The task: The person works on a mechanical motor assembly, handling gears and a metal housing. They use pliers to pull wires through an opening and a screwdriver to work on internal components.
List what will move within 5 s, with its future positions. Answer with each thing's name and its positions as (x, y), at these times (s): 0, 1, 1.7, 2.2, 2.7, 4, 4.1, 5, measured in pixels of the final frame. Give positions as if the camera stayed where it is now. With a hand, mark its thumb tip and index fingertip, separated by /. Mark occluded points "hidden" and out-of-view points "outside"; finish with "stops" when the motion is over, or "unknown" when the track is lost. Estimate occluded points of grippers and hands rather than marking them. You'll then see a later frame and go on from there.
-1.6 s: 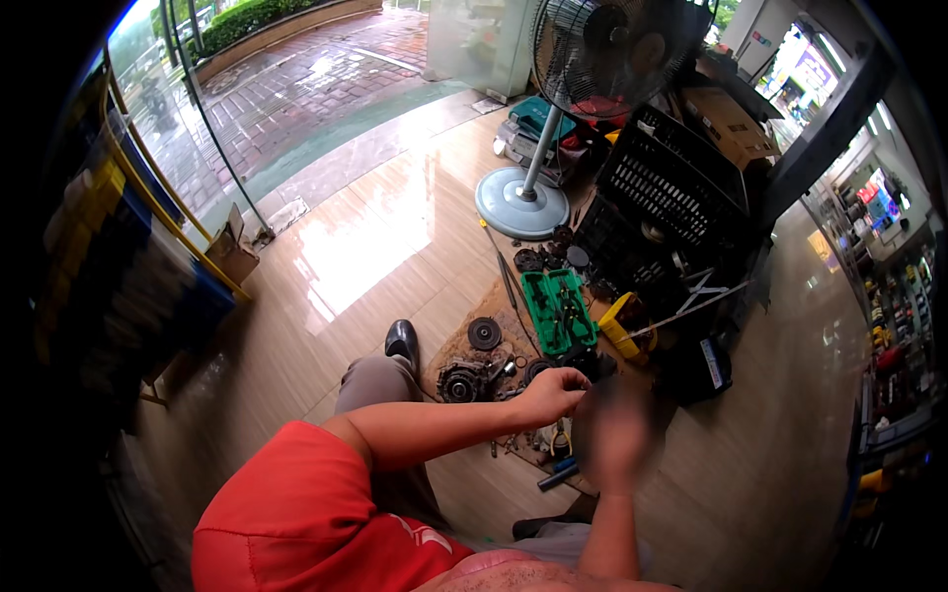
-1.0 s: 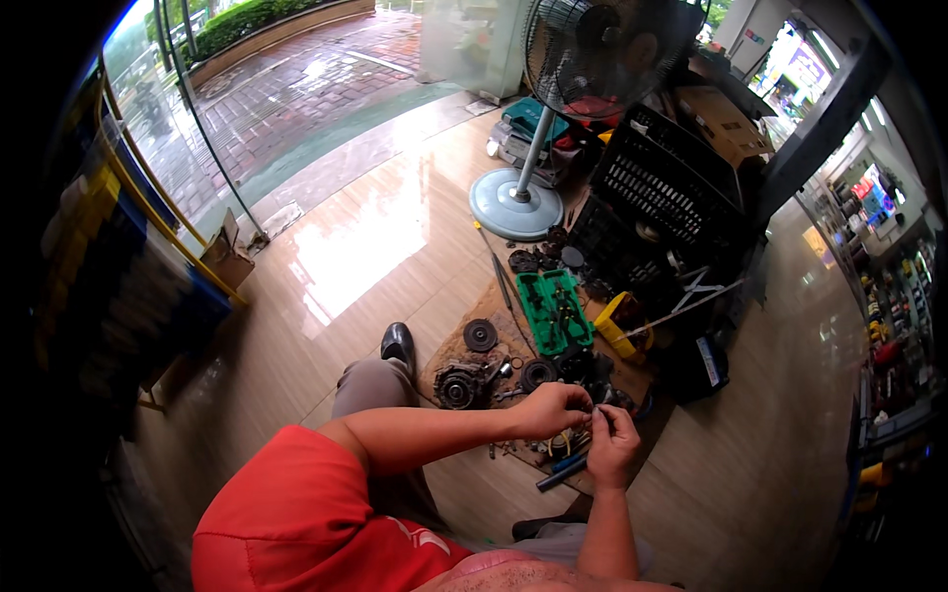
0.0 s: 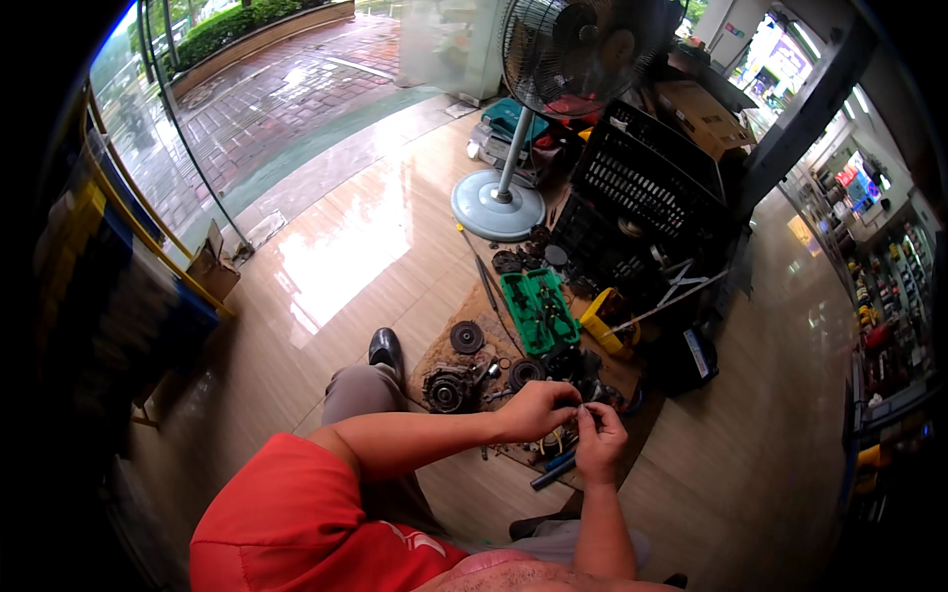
left hand: (577, 412)/(580, 402) (575, 414)/(578, 404) (573, 406)/(575, 396) (574, 412)/(576, 401) (570, 414)/(570, 405) (564, 402)/(564, 392) (564, 402)/(564, 392) (569, 419)/(573, 399)
right hand: (581, 414)/(583, 405) (599, 403)/(596, 402) (619, 403)/(615, 405) (581, 414)/(579, 407) (584, 411)/(584, 411) (599, 408)/(602, 403) (595, 409)/(599, 401) (582, 412)/(585, 411)

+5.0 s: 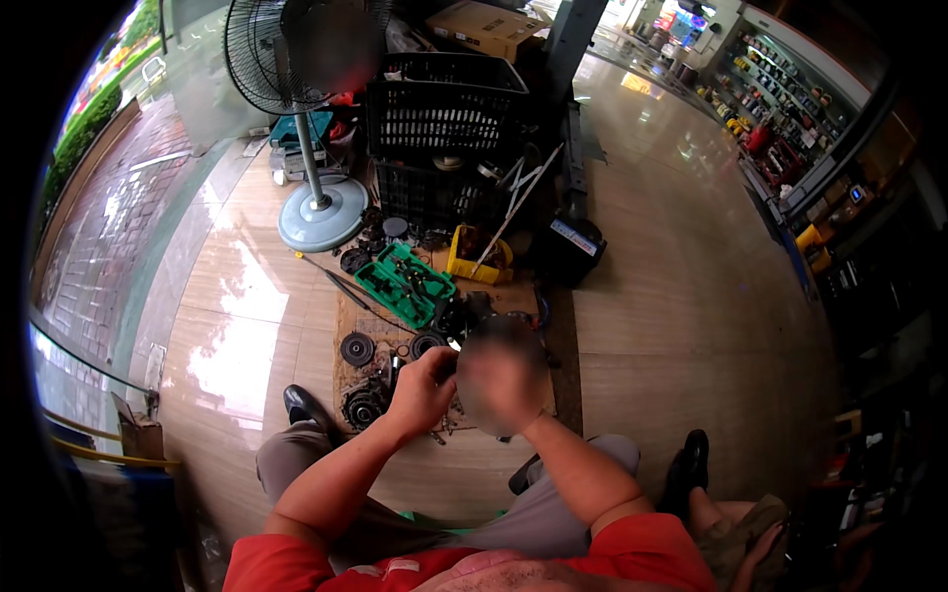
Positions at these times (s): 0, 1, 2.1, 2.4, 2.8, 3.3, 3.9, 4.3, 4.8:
small wire-wound metal part: (452, 369) (444, 349) (434, 348) (424, 360) (431, 360) (460, 372) (465, 372) (459, 368) (428, 347)
left hand: (464, 376)/(456, 356) (428, 339)/(435, 339) (417, 334)/(427, 339) (416, 336)/(420, 339) (437, 354)/(434, 352) (465, 375)/(456, 366) (461, 376)/(465, 366) (455, 369)/(456, 361) (429, 347)/(430, 340)
right hand: (470, 363)/(472, 360) (481, 350)/(477, 359) (490, 350)/(488, 360) (485, 351)/(489, 358) (490, 356)/(498, 341) (464, 392)/(466, 358) (468, 385)/(467, 359) (467, 379)/(468, 372) (464, 381)/(465, 376)

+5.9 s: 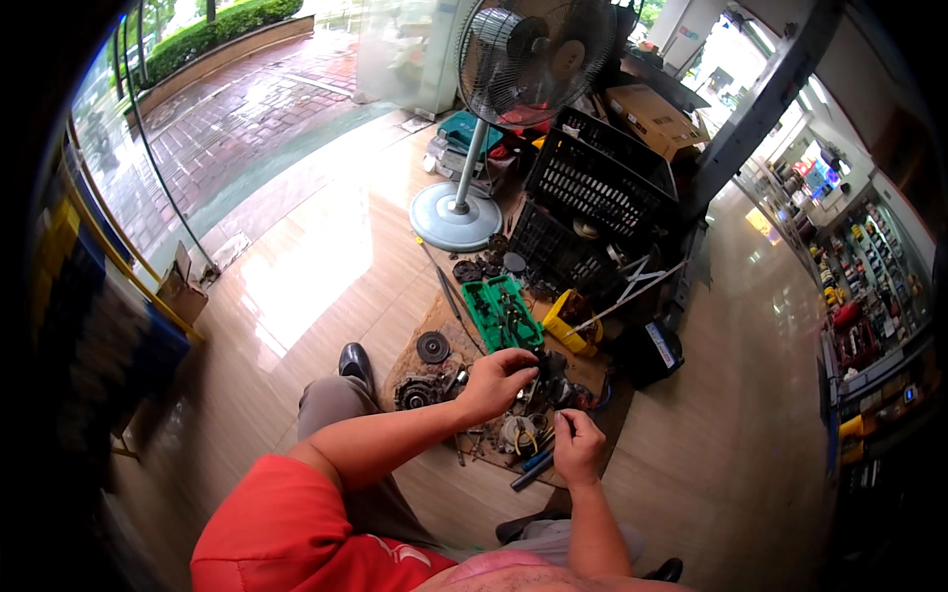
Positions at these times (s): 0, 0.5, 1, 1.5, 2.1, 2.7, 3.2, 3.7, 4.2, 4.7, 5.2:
small wire-wound metal part: (535, 366) (548, 392) (547, 418) (541, 411) (539, 411) (516, 376) (509, 355) (547, 412) stops
left hand: (535, 374)/(536, 364) (542, 397)/(544, 385) (542, 423)/(546, 413) (536, 416)/(542, 405) (531, 414)/(537, 406) (517, 377)/(520, 369) (509, 359)/(511, 349) (540, 423)/(547, 412) (541, 415)/(545, 405) (537, 425)/(548, 413) (537, 419)/(543, 404)
right hand: (560, 417)/(563, 414) (543, 427)/(552, 414) (538, 425)/(546, 407) (541, 424)/(550, 403) (534, 420)/(534, 409) (540, 411)/(542, 411) (569, 410)/(569, 407) (547, 427)/(560, 400) (546, 424)/(545, 415) (544, 419)/(541, 405) (544, 423)/(547, 415)

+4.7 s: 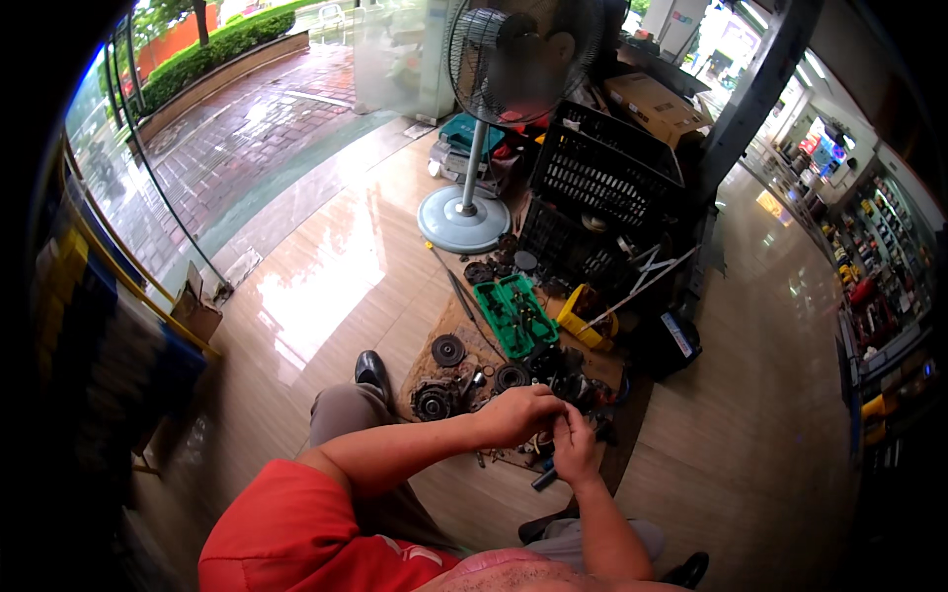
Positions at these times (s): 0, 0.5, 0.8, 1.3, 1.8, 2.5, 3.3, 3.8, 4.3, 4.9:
small wire-wound metal part: (560, 416) (556, 409) (561, 413) (565, 413) (548, 374) (536, 361) (544, 373) (550, 381) (540, 360) (532, 353)
left hand: (550, 423)/(560, 411) (550, 417)/(555, 401) (551, 421)/(557, 408) (552, 423)/(564, 414) (546, 372)/(555, 371) (536, 356)/(535, 359) (563, 417)/(564, 405) (554, 389)/(550, 379) (542, 366)/(539, 357) (536, 354)/(534, 348)
right hand: (556, 416)/(554, 403) (557, 420)/(559, 412) (566, 419)/(569, 414) (577, 414)/(578, 412) (575, 417)/(576, 415) (603, 413)/(605, 400) (564, 424)/(566, 407) (568, 417)/(569, 411) (592, 411)/(592, 405) (604, 415)/(604, 411)

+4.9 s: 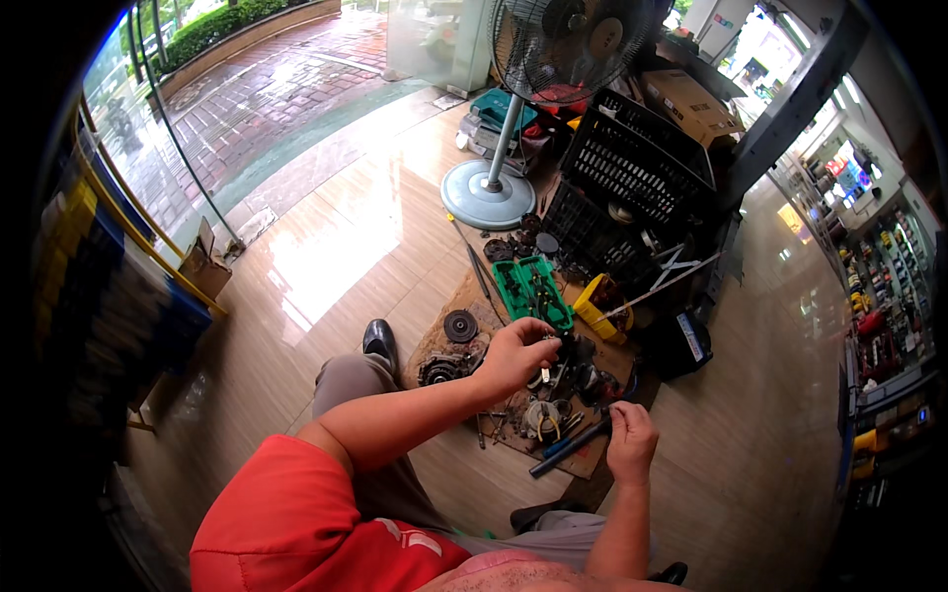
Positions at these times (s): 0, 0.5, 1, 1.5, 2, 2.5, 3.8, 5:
small wire-wound metal part: (552, 340) (560, 351) (583, 402) (579, 403) (575, 368) (561, 343) hidden (575, 383)
left hand: (557, 342)/(555, 335) (564, 359)/(560, 350) (579, 410)/(581, 396) (576, 408)/(577, 390) (573, 378)/(568, 364) (565, 352)/(559, 343) (577, 401)/(578, 387) (574, 391)/(577, 384)
right hand: (617, 412)/(617, 408) (626, 410)/(631, 401) (575, 424)/(596, 392) (586, 416)/(586, 409) (605, 414)/(607, 409) (615, 420)/(624, 405) (577, 421)/(576, 410) (634, 409)/(636, 407)

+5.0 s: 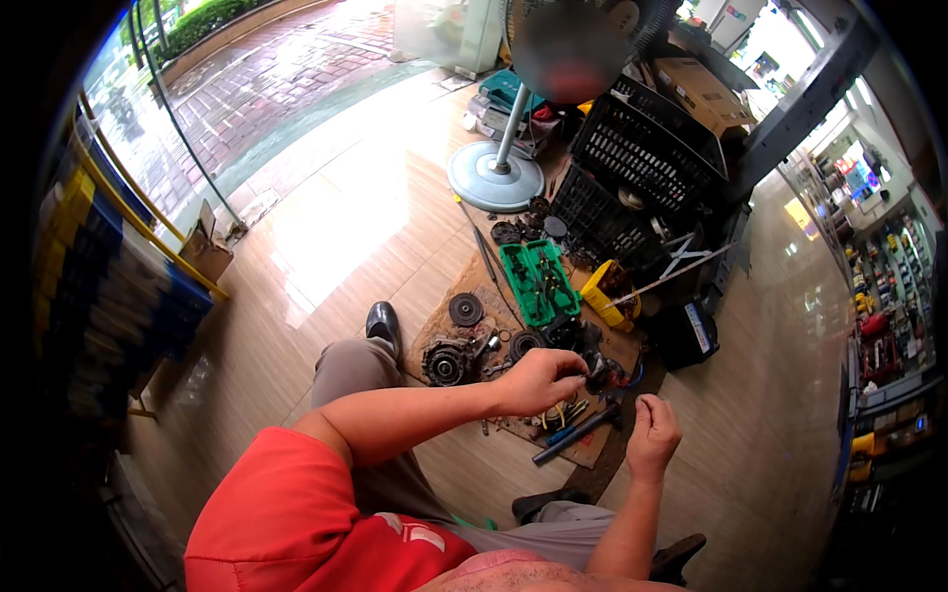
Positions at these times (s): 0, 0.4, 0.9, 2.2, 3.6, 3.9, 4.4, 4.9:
small wire-wound metal part: (584, 374) (581, 362) (576, 379) (585, 402) (566, 380) (571, 389) (571, 394) (566, 375)
left hand: (582, 383)/(585, 375) (577, 369)/(578, 357) (574, 385)/(580, 373) (574, 405)/(581, 394) (565, 368)/(568, 368) (565, 387)/(568, 381) (566, 397)/(570, 385) (564, 379)/(569, 370)
right hand: (642, 403)/(644, 400) (673, 401)/(675, 396) (596, 412)/(607, 399) (597, 410)/(607, 403) (587, 410)/(610, 387) (572, 409)/(585, 393) (573, 411)/(581, 404) (592, 405)/(596, 402)

